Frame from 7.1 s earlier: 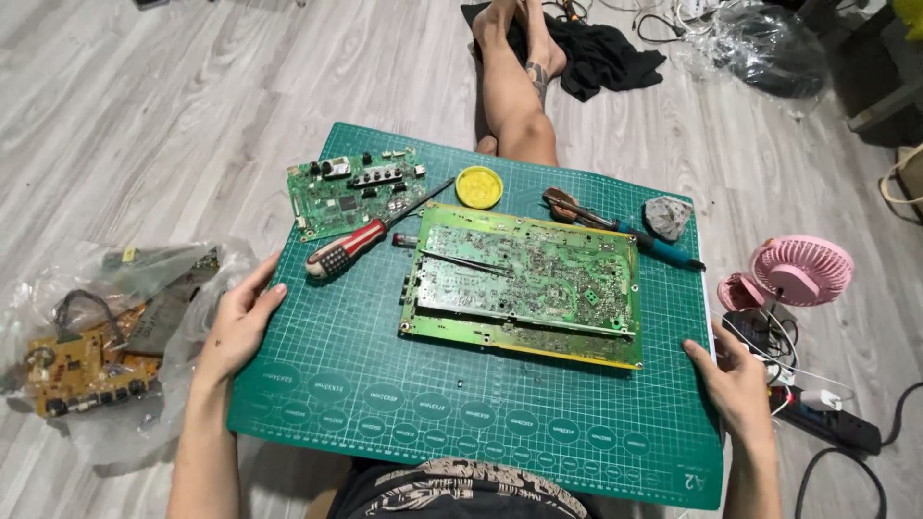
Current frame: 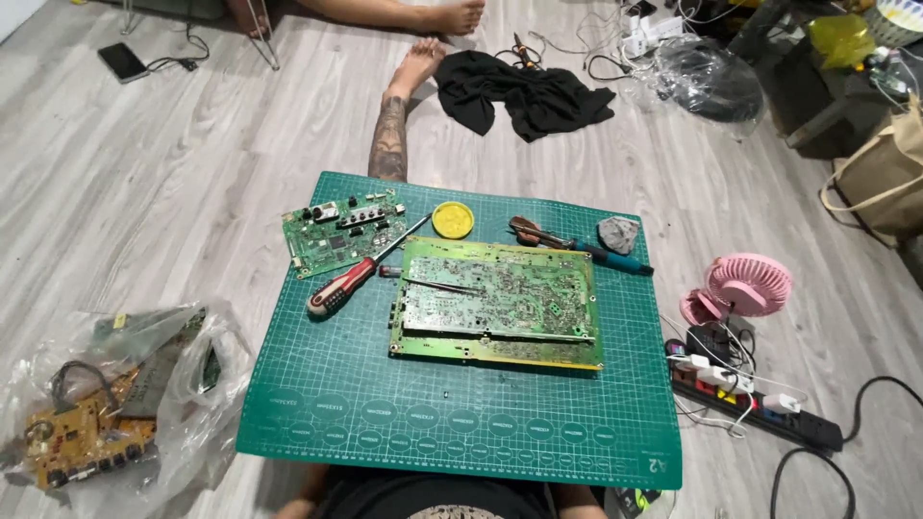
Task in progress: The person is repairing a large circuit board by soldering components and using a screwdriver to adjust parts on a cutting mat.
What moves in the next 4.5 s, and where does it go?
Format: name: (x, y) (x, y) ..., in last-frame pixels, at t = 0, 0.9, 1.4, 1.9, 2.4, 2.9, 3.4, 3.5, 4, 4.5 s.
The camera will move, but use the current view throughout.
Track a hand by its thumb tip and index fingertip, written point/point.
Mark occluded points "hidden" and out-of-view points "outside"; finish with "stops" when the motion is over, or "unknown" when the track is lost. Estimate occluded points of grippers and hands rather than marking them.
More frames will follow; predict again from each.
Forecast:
soldering iron with teal handle: (583, 249) (583, 249) (583, 249) (578, 246) (600, 231) (588, 259) (578, 261) (574, 262) stops
metal tweezers: (444, 287) (444, 287) (444, 287) (444, 287) (433, 292) (436, 290) (422, 269) (419, 266) (406, 259) (404, 256)

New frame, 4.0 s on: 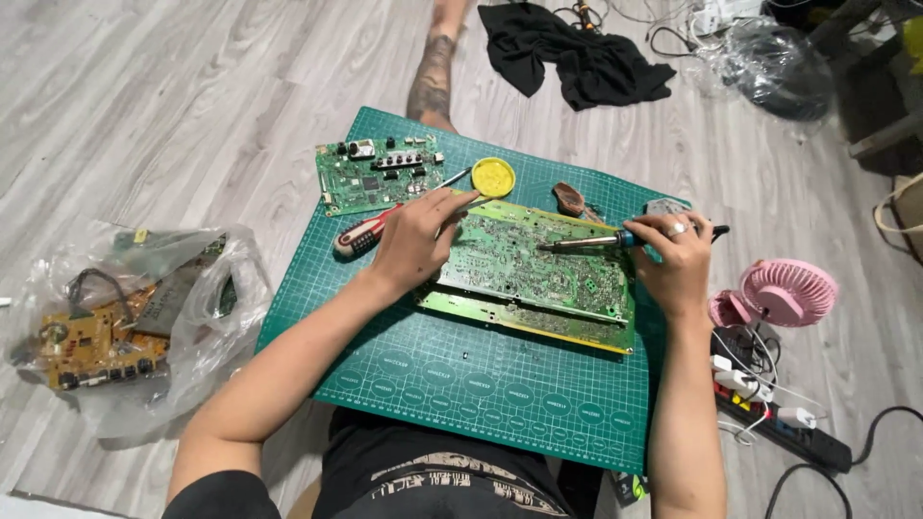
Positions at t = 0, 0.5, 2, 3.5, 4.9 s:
left hand: (461, 213)/(478, 198) (465, 210)/(462, 200) (472, 221)/(472, 217) (454, 211)/(462, 210) (461, 211)/(456, 214)

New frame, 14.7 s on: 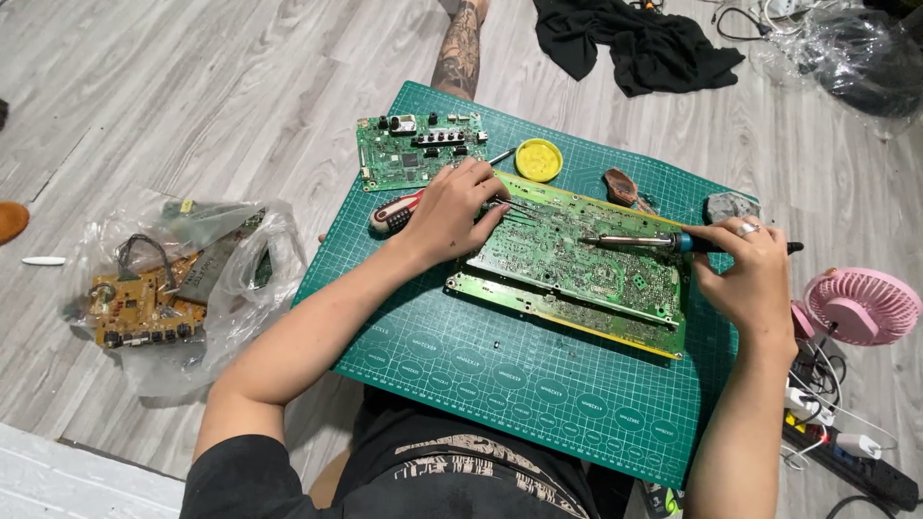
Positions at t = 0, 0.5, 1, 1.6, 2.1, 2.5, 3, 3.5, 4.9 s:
soldering iron with teal handle: (684, 242) (682, 249) (684, 246) (685, 243) (680, 236) (696, 228) (773, 211) (769, 210) (757, 177)
metal tweezers: (509, 206) (510, 206) (516, 205) (514, 203) (534, 217) (530, 212) (432, 141) (352, 83) (451, 68)
left hand: (502, 206)/(499, 199) (502, 206)/(498, 199) (508, 206)/(505, 200) (507, 204)/(504, 197) (527, 213)/(527, 212) (525, 209)/(528, 203) (456, 140)/(452, 143) (349, 95)/(364, 102) (450, 97)/(465, 96)
right hand: (698, 259)/(689, 228) (699, 262)/(686, 234) (698, 251)/(688, 235) (705, 252)/(692, 232) (702, 241)/(684, 222) (714, 236)/(702, 209) (765, 235)/(783, 231) (757, 238)/(779, 234) (767, 198)/(775, 189)

